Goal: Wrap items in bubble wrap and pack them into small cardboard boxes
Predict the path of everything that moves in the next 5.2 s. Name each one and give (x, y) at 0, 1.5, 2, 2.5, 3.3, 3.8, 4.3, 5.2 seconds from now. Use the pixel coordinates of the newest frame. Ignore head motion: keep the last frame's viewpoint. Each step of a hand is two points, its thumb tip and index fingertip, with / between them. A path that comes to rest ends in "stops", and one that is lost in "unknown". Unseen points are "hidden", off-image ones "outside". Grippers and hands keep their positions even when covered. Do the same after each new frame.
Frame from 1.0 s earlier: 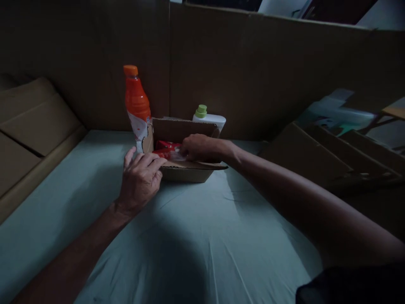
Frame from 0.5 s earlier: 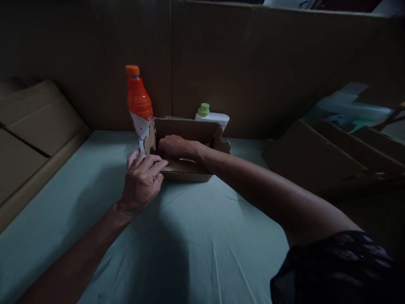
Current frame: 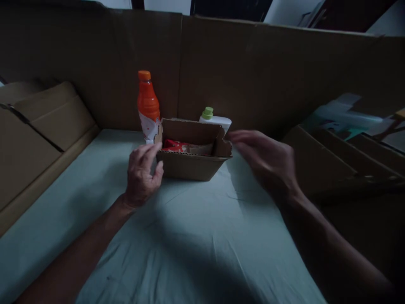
small cardboard box with red packet: (192, 155) (100, 161) (93, 127) (84, 131) stops
cardboard box with clear snack bag: (316, 162) (316, 162) (316, 162) (316, 162) (316, 162) (316, 162) (316, 162) (251, 210)
left hand: (161, 163)/(164, 146) (108, 201)/(86, 187) (101, 159)/(94, 153) (107, 162)/(99, 154) (144, 204)/(140, 193) (145, 213)/(142, 203) stops

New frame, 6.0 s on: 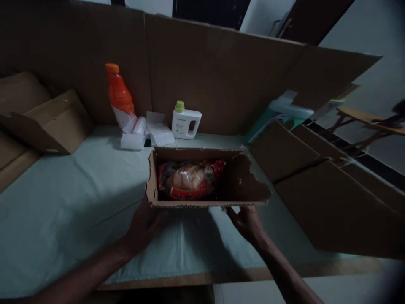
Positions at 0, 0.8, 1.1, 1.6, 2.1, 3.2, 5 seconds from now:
cardboard box with clear snack bag: (199, 179) (158, 160) (155, 159) (155, 159) (155, 159) (155, 159) (146, 156)
bubble wrap strip: (132, 142) (132, 142) (126, 141) (80, 176) (141, 249) (139, 239) hidden
left hand: (163, 208)/(162, 197) (121, 190)/(125, 174) (122, 145)/(123, 142) (74, 193)/(79, 188) (126, 291)/(125, 291) (119, 268)/(130, 254) (114, 175)/(124, 170)
right hand: (220, 201)/(221, 198) (186, 190)/(187, 191) (187, 186)/(189, 190) (184, 185)/(186, 190) (189, 188)/(187, 185) (147, 259)/(142, 258) unknown

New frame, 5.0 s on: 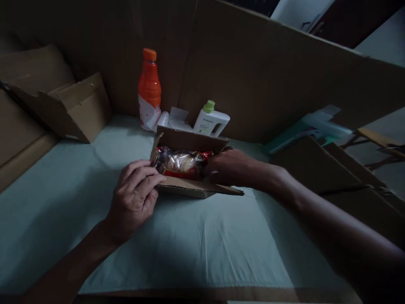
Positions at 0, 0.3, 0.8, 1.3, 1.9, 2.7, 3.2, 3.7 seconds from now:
cardboard box with clear snack bag: (190, 165) (193, 165) (196, 159) (118, 172) outside (45, 150) stops
cardboard box with white and purple packs: hidden hidden hidden hidden hidden outside outside (268, 213)
left hand: (152, 181)/(166, 178) (150, 185)/(157, 166) (173, 186)/(163, 158) unknown

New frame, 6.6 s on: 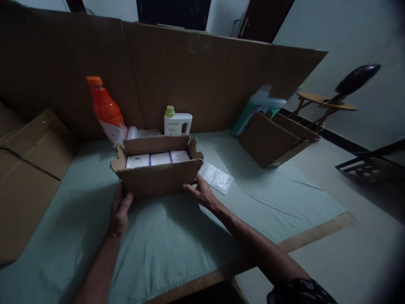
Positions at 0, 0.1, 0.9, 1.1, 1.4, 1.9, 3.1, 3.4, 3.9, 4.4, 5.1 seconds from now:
bubble wrap sheet: (216, 177) (216, 177) (217, 177) (215, 205) (204, 226) (171, 232) (179, 225) (177, 226) (174, 228) (176, 230) (166, 143)
left hand: (132, 189)/(132, 176) (140, 192)/(133, 175) (125, 188)/(113, 179) (117, 203)/(106, 191) (187, 247)/(193, 234) (149, 259)/(151, 235) (140, 215)/(122, 195) (164, 256)/(165, 239) (145, 259)/(152, 256) (143, 246)/(139, 244) (127, 156)/(136, 153)
right hand: (183, 183)/(184, 173) (184, 184)/(184, 173) (221, 188)/(217, 190) (232, 217)/(225, 216) (220, 238)/(212, 239) (193, 226)/(183, 219) (199, 197)/(196, 180) (200, 221)/(194, 213) (198, 210)/(197, 210) (205, 219)/(200, 201) (199, 141)/(194, 139)

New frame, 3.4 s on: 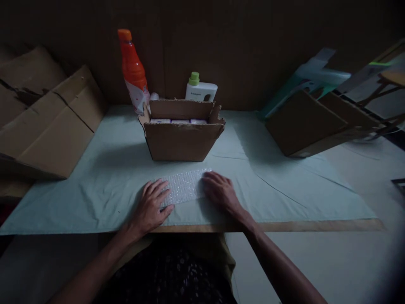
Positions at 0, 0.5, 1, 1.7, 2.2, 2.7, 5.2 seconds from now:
bubble wrap sheet: (184, 187) (181, 186) (183, 188) (187, 106) (184, 128) (94, 89) (94, 89)
left hand: (170, 203)/(173, 192) (155, 200)/(161, 200) (155, 193)/(152, 191) (151, 109)/(159, 110) (158, 128)/(159, 130) (143, 112)/(144, 117) (117, 130)/(104, 126)
right hand: (206, 187)/(201, 181) (206, 178)/(205, 179) (210, 186)/(209, 171) (222, 105)/(216, 103) (209, 122)/(207, 127) unknown

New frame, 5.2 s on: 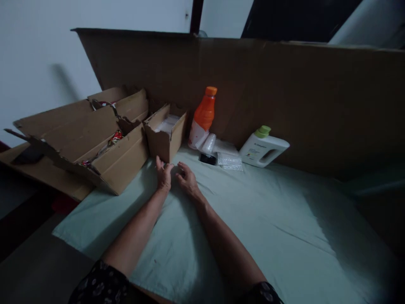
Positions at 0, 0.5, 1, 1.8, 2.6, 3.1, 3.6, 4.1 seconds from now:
cardboard box with red snack bags: outside outside outside (271, 239) (247, 224) (240, 215) (234, 207) (227, 198)
curled bubble wrap strip: (208, 144) (208, 144) (208, 144) (208, 144) (208, 144) (208, 146) (295, 214) (324, 244)
left hand: (170, 162)/(159, 154) (188, 201)/(185, 189) (187, 201)/(186, 196) (216, 257)/(211, 225) (200, 232)/(197, 217) unknown
right hand: (176, 174)/(175, 163) (222, 237)/(219, 228) outside (362, 294)/(323, 264) unknown

